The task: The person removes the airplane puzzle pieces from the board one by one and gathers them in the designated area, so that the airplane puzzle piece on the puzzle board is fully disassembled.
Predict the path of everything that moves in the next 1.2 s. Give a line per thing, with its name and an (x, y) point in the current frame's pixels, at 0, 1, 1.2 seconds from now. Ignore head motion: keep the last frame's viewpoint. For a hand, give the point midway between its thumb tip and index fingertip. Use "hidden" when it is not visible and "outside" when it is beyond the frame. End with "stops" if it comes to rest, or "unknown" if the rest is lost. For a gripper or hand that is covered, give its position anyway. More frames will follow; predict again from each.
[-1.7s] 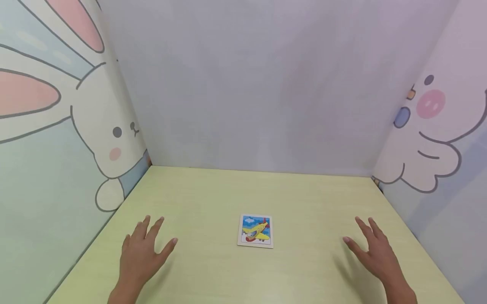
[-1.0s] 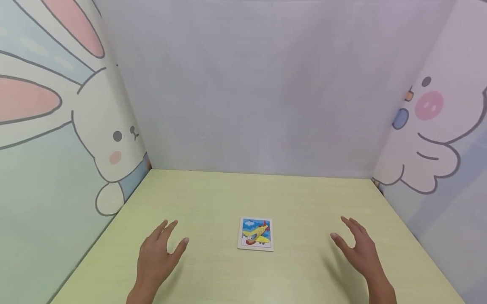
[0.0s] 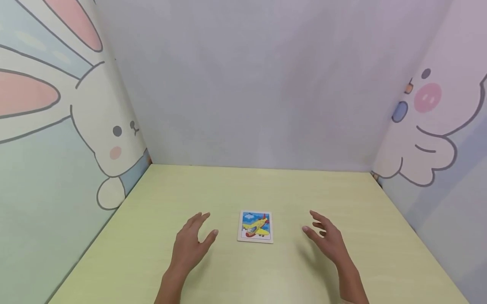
left hand: (211, 225) (228, 226) (233, 228)
right hand: (310, 223) (284, 216) (280, 216)

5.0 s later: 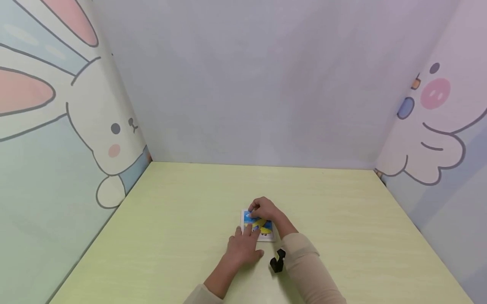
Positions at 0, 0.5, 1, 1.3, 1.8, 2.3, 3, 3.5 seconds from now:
blue puzzle piece with white cloud: (248, 215) (248, 215) (249, 215) (248, 214) (249, 213) (252, 211) (255, 212) (260, 211)
right hand: (250, 216) (250, 215) (250, 215) (249, 216) (250, 214) (254, 210) (257, 212) (263, 210)

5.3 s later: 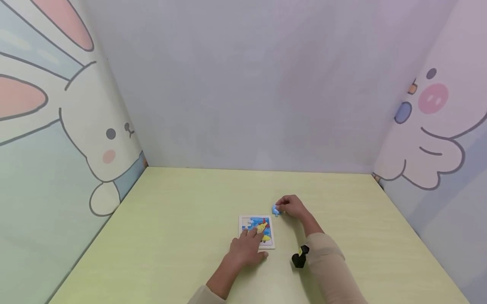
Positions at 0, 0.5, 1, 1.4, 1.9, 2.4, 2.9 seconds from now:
blue puzzle piece with white cloud: (276, 210) (279, 208) (285, 207) stops
right hand: (279, 208) (282, 207) (288, 206) (288, 206) (285, 205) (274, 208) (262, 214)

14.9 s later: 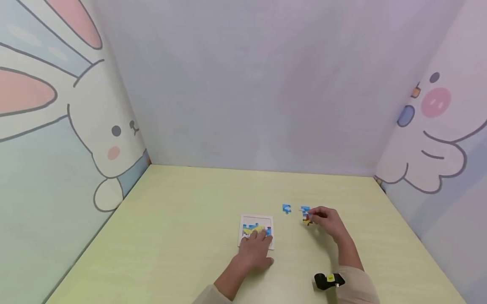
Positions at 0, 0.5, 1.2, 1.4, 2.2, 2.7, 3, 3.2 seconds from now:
puzzle piece with red and yellow airplane tail: (307, 218) (321, 215) (326, 211) (326, 210) (327, 212) (324, 211) hidden hidden
right hand: (312, 217) (325, 212) (330, 210) (330, 211) (332, 209) (329, 214) (325, 214) (321, 214)

